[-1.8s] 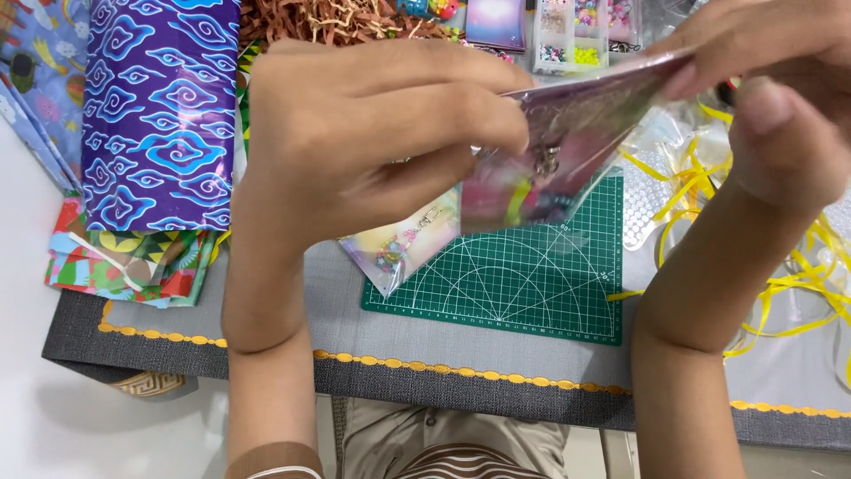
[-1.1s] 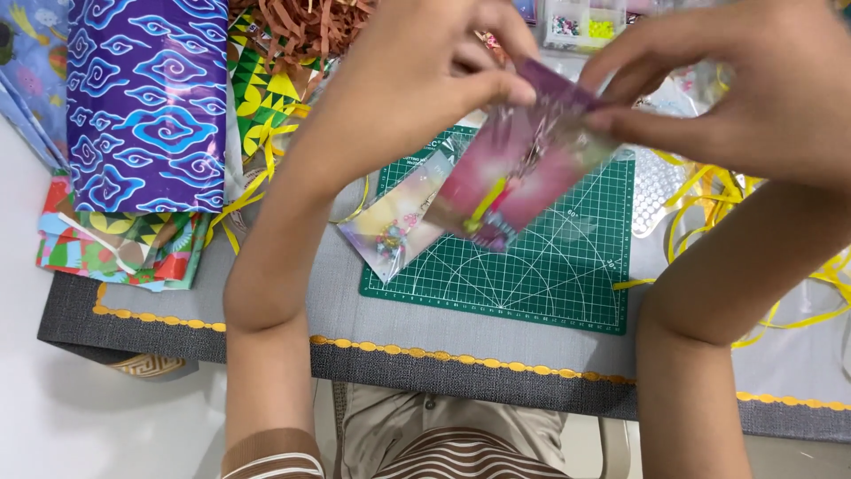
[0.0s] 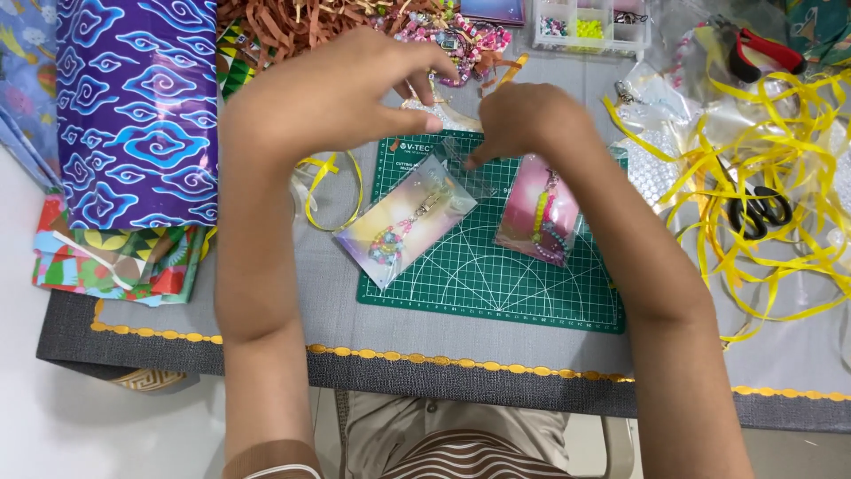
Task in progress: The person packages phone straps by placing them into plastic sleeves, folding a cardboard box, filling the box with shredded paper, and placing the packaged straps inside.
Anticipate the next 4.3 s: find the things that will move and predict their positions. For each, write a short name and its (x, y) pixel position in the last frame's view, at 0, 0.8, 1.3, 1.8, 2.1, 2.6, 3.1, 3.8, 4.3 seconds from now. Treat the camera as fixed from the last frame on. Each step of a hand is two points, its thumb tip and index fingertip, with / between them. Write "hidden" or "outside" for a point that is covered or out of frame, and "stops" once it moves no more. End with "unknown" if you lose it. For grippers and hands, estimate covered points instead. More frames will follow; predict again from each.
beaded strap on yellow-blue card in plastic sleeve: (407, 221) (408, 218) (441, 147) (503, 96) (519, 121) (507, 117) (426, 224) (470, 226) (470, 226)
left hand: (430, 126)/(451, 80) (439, 162)/(443, 147) (450, 80)/(433, 59) (473, 49)/(424, 28) (473, 88)/(410, 73) (478, 140)/(395, 102) (422, 160)/(443, 160) (433, 183)/(443, 136) (429, 198)/(446, 146)
right hand: (464, 168)/(513, 146) (487, 175)/(491, 168) (501, 126)/(480, 106) outside/(662, 10) (706, 66)/(682, 111) (614, 54)/(677, 34) (592, 88)/(580, 51) outside outside

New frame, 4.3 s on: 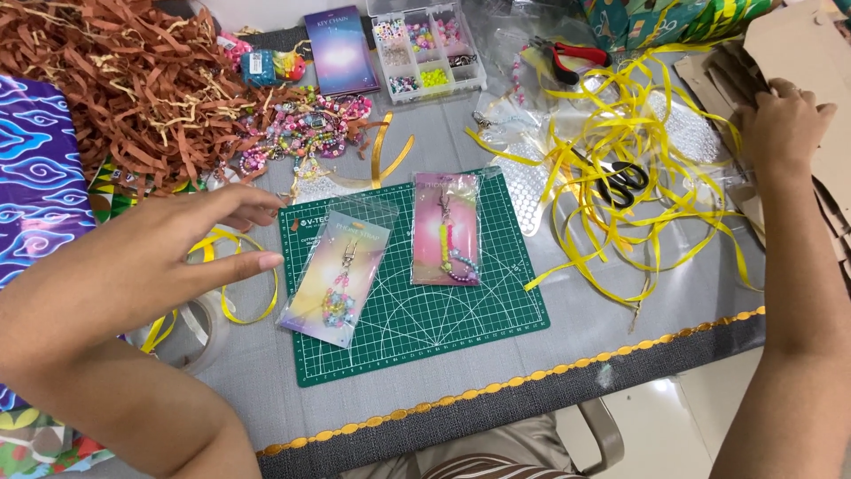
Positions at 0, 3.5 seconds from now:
brown folding cardboard box: (814, 93) (813, 111)
left hand: (270, 266)/(281, 215) (287, 284)/(292, 226)
right hand: (743, 102)/(756, 97) (789, 52)/(770, 62)

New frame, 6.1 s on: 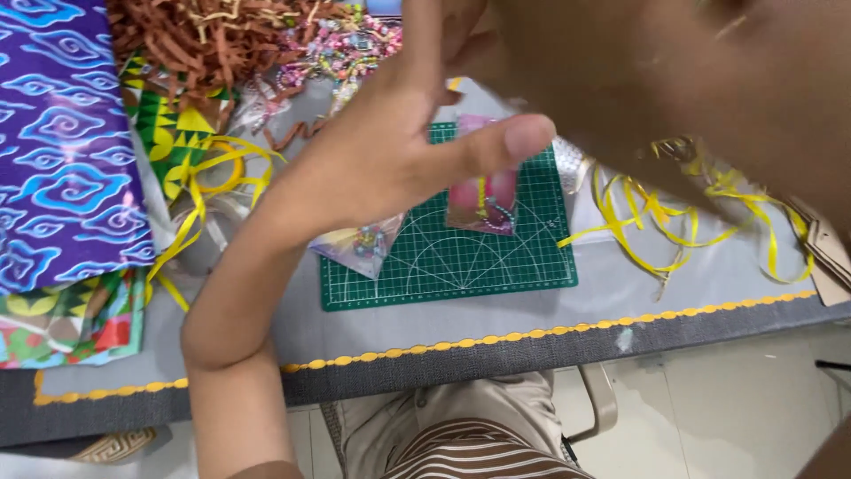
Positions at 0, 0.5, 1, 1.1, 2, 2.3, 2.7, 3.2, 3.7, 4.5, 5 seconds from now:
beaded strap on pink card in plastic sleeve: (483, 189) (483, 189) (464, 181) (459, 179) (431, 166) (445, 131) (446, 141) stops
brown folding cardboard box: (678, 87) (440, 61) (375, 144) (357, 166) (309, 250) (318, 252) (314, 285) (251, 139) (307, 233) (333, 228) (324, 222)
left hand: (534, 129)/(503, 7) (309, 31)/outside (52, 20)/outside (154, 107)/(147, 40) (385, 400)/(391, 400) (377, 395)/(397, 380) outside/(295, 473) outside (186, 122)/(191, 84) (426, 378)/(420, 322) (340, 405)/(378, 348)

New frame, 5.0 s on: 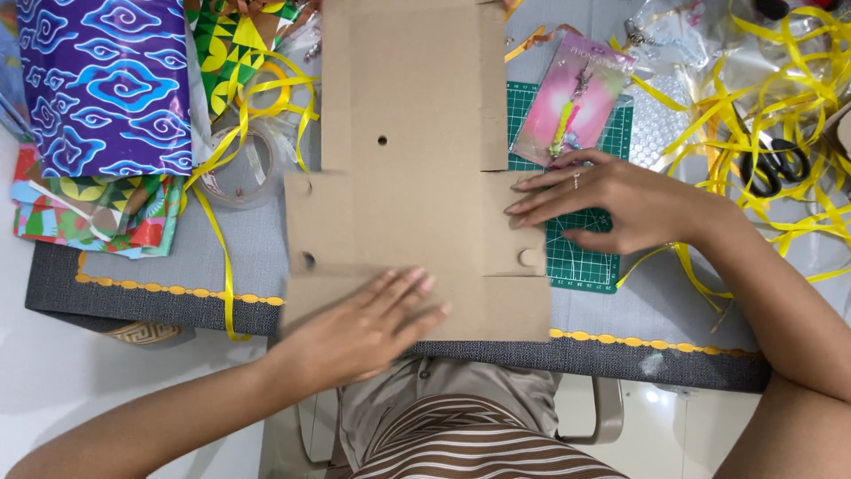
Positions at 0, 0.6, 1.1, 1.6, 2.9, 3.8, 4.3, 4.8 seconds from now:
brown folding cardboard box: (415, 166) (390, 158) (425, 150) (435, 147) (447, 138) (456, 134) stops
left hand: (391, 356)/(442, 310) (443, 352)/(450, 331) (429, 239)/(414, 266) (457, 248)/(426, 254) (438, 241)/(445, 243) (436, 275)/(481, 232) (437, 253)/(445, 265) (436, 256)/(443, 261)
right hand: (565, 237)/(518, 227) (476, 293)/(466, 269) (456, 280)/(449, 291) (456, 262)/(452, 270) (453, 263)/(449, 267) (468, 253)/(461, 257) (463, 245)/(436, 241) (520, 194)/(483, 188)

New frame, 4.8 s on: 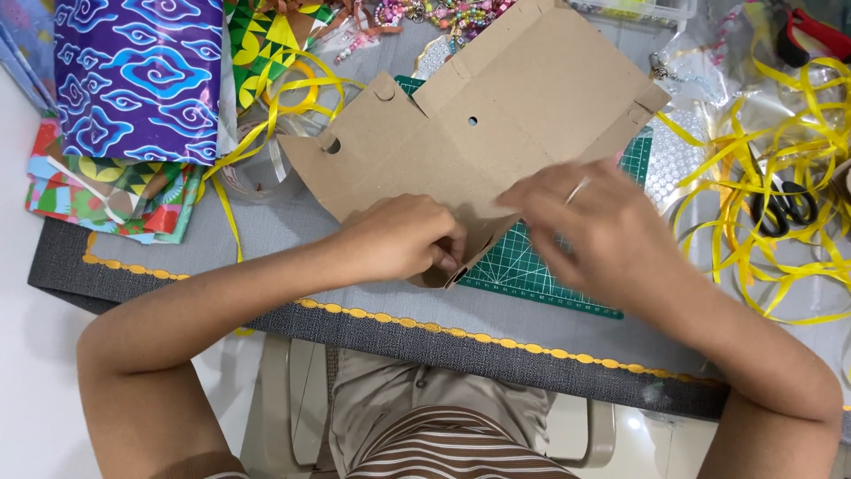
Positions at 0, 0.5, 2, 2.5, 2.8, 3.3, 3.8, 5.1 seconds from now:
brown folding cardboard box: (472, 146) (481, 140) (458, 176) (453, 180) (452, 180) (448, 172) stops
left hand: (446, 267)/(452, 272) (479, 262)/(521, 218) (498, 260)/(492, 262) (497, 251)/(505, 245) (487, 238)/(491, 233) (497, 239)/(498, 236) (501, 243)/(501, 238) (492, 229)/(507, 188)
right hand: (539, 214)/(504, 205) (559, 216)/(528, 190) (523, 224)/(525, 233) (515, 244)/(514, 258) (518, 255)/(507, 257) (522, 253)/(521, 251) (535, 244)/(520, 247) (532, 220)/(524, 229)

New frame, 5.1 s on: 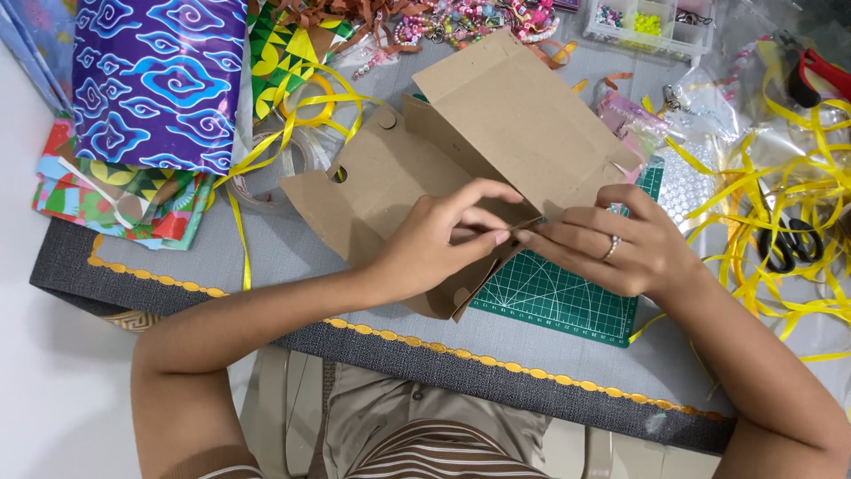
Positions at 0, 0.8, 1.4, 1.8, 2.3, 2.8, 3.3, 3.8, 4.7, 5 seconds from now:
brown folding cardboard box: (459, 176) (457, 175) (467, 178) (478, 213) (511, 210) (487, 206) (470, 186) (483, 179) (490, 191) (490, 211)
left hand: (500, 236)/(516, 196) (508, 236)/(520, 221) (506, 236)/(511, 239) (470, 138)/(446, 80) (463, 275)/(480, 265) (437, 305)/(453, 306) (518, 268)/(511, 263) (516, 260)/(543, 227) (545, 301)/(578, 271) (538, 291)/(573, 264)
right hand: (540, 228)/(531, 237) (526, 236)/(525, 237) (533, 241)/(523, 242) (584, 255)/(596, 266) (508, 407)/(500, 365) (551, 272)/(555, 287) (540, 283)/(537, 286) (525, 331)/(499, 325) (556, 390)/(666, 283) (559, 399)/(663, 296)

